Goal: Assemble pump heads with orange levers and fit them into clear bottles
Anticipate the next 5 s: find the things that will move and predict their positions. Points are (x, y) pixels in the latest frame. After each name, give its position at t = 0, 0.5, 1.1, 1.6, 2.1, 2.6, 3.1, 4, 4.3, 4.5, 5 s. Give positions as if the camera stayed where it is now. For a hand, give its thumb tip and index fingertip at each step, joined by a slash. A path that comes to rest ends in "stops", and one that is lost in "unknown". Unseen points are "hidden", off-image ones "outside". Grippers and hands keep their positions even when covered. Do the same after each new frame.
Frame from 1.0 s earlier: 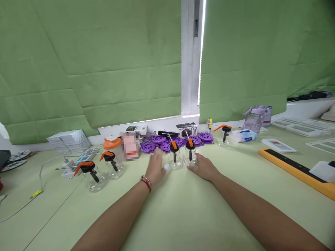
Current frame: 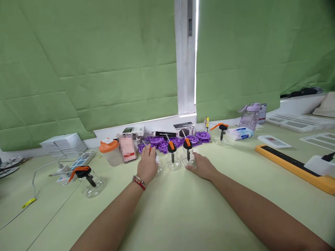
clear bottle with orange-lever pump: (157, 160) (160, 156) (159, 153) stops
clear bottle: (94, 186) (94, 186) (98, 187) (150, 170) (152, 185) (150, 209) (148, 200) (147, 202) (146, 202) (146, 200) (148, 194)
black pump head with metal spout: (84, 172) (84, 172) (89, 172) (145, 157) (146, 165) (149, 181) (147, 177) (147, 177) (146, 177) (145, 175) (140, 173)
orange lever: (75, 170) (75, 170) (87, 168) (114, 165) (144, 162) (160, 178) (157, 174) (157, 175) (156, 175) (155, 173) (149, 168)
black pump tube: (93, 183) (93, 183) (96, 184) (122, 184) (150, 183) (150, 205) (149, 195) (148, 198) (147, 198) (146, 195) (147, 192)
left hand: (154, 160)/(157, 147) (157, 158)/(156, 141) (97, 167)/(89, 164) (146, 160)/(149, 150) (154, 166)/(150, 157) (154, 176)/(154, 172) (150, 168)/(151, 170) (150, 168)/(151, 170) (149, 168)/(151, 170) (148, 167)/(150, 169) (141, 166)/(143, 167)
right hand: (187, 166)/(193, 153) (188, 165)/(194, 152) (188, 166)/(193, 150) (189, 162)/(199, 144) (178, 182)/(173, 174) (171, 163)/(175, 174) (167, 162)/(169, 165) (166, 164)/(170, 170) (166, 166)/(170, 170) (169, 168)/(170, 168) (167, 177)/(167, 173)

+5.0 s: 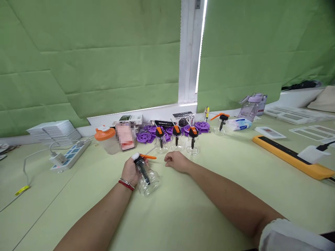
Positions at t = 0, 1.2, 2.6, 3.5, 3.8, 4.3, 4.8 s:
clear bottle: (149, 181) (162, 163) (218, 152) (214, 149) stops
black pump head with metal spout: (139, 162) (140, 164) (140, 163) (144, 167) (147, 166) (150, 162) (156, 167)
orange lever: (148, 157) (141, 148) (142, 149) (147, 151) (148, 154) (154, 180) (161, 181)
black pump tube: (147, 179) (158, 163) (157, 158) (162, 165) (162, 166) (168, 163) (170, 165)
left hand: (140, 154)/(142, 155) (137, 153)/(140, 160) (140, 153)/(139, 160) (145, 156)/(147, 163) (148, 161)/(144, 150) (156, 164)/(149, 165) (161, 169)/(161, 167)
right hand: (166, 165)/(166, 162) (166, 164)/(159, 150) (209, 157)/(218, 141) (170, 164)/(170, 164) (162, 159)/(167, 172) (168, 165)/(165, 161) (173, 167)/(168, 162)

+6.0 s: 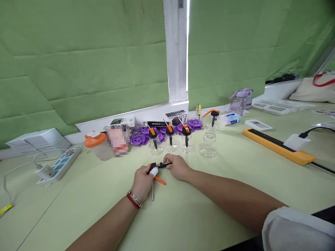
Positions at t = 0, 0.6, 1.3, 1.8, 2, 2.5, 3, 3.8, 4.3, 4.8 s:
black pump head with metal spout: (153, 167) (152, 168) (152, 168) (152, 168) (152, 168) (151, 168) (152, 168) (152, 168) (148, 167) (144, 166)
orange lever: (160, 181) (160, 180) (159, 181) (159, 181) (159, 181) (158, 181) (159, 182) (158, 181) (152, 181) (150, 177)
black pump tube: (166, 165) (166, 165) (166, 165) (165, 166) (165, 166) (165, 165) (165, 165) (166, 165) (168, 164) (174, 161)
left hand: (158, 168)/(159, 168) (159, 169)/(159, 168) (157, 169)/(157, 168) (157, 170)/(157, 169) (157, 170)/(157, 169) (157, 170)/(157, 169) (157, 170)/(157, 169) (157, 170)/(156, 169) (152, 167)/(149, 167) (146, 166)/(140, 164)
right hand: (169, 167)/(164, 164) (169, 167)/(164, 164) (168, 168)/(163, 164) (167, 169)/(163, 164) (167, 169)/(162, 165) (168, 169)/(163, 165) (167, 169)/(163, 164) (168, 169)/(163, 163) (171, 168)/(169, 164) (177, 163)/(175, 161)

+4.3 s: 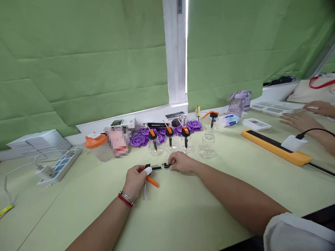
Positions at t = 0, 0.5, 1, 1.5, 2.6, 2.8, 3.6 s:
black pump head with metal spout: (148, 167) (144, 167) (138, 170) stops
orange lever: (152, 181) (150, 177) (139, 177) stops
black pump tube: (168, 165) (173, 162) (173, 164) (175, 163) hidden hidden (178, 162)
left hand: (152, 168)/(150, 168) (146, 167)/(140, 165) (172, 184)/(172, 176) (170, 183)/(171, 175) (165, 181)/(164, 183) (164, 180)/(167, 179) (176, 184)/(177, 174)
right hand: (170, 169)/(169, 165) (177, 164)/(175, 162) (176, 166)/(174, 164) (178, 164)/(175, 163) (167, 165)/(162, 165) (166, 170)/(162, 172) (173, 160)/(167, 157)

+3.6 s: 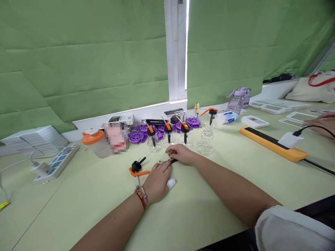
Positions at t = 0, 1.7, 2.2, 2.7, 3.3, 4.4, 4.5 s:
left hand: (174, 180)/(175, 170) (180, 178)/(180, 167) (179, 178)/(180, 167) (179, 178)/(179, 167) (179, 180)/(180, 171) (180, 172)/(177, 166) (180, 173)/(177, 167)
right hand: (171, 157)/(165, 154) (176, 158)/(174, 162) (178, 159)/(174, 162) (177, 157)/(170, 159) (178, 150)/(173, 151) (178, 150)/(173, 148) (178, 150)/(172, 148)

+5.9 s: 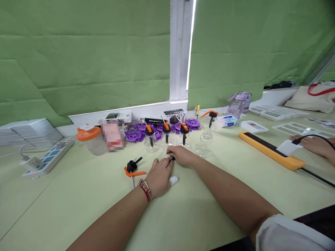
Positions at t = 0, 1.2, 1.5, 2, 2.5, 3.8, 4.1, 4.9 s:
black pump head with metal spout: (132, 166) (130, 165) (128, 165) (129, 165) (129, 164) (145, 173) (143, 179) (135, 166)
orange lever: (133, 174) (136, 176) (131, 178) (130, 180) (132, 179) (136, 174) (133, 177) (130, 185)
left hand: (178, 177)/(177, 163) (133, 168)/(130, 169) (129, 169)/(129, 164) (131, 170)/(132, 164) (132, 168)/(132, 162) (141, 178)/(146, 157) (138, 181)/(147, 161) (137, 172)/(141, 160)
right hand: (172, 155)/(167, 155) (152, 168)/(150, 170) (148, 169)/(147, 173) (152, 169)/(150, 172) (170, 151)/(165, 152) (146, 167)/(151, 169) (153, 154)/(156, 156) (143, 171)/(145, 176)

